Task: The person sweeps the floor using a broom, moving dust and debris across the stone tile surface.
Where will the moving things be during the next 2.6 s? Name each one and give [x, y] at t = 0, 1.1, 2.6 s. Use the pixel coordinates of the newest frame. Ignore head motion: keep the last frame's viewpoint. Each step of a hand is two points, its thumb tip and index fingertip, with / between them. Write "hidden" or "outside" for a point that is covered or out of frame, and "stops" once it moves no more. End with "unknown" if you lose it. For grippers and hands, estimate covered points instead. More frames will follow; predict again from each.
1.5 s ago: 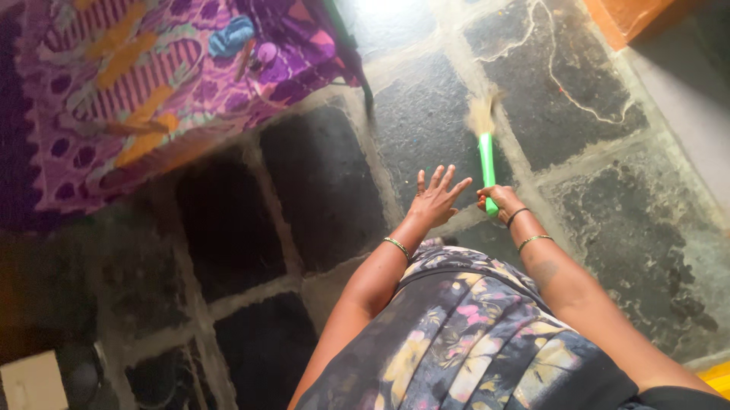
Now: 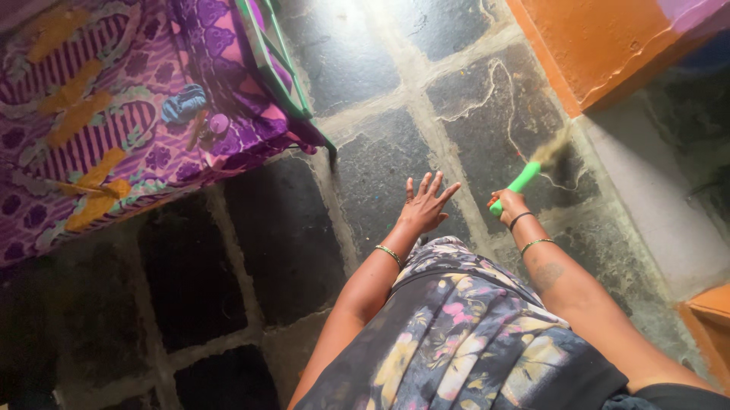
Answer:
grass broom with green handle: [530, 171] [560, 113] [519, 10]
left hand: [443, 217]/[459, 184] [478, 142]/[501, 108] [444, 26]/outside
right hand: [490, 191]/[491, 192] [522, 140]/[525, 142] [483, 23]/[486, 21]

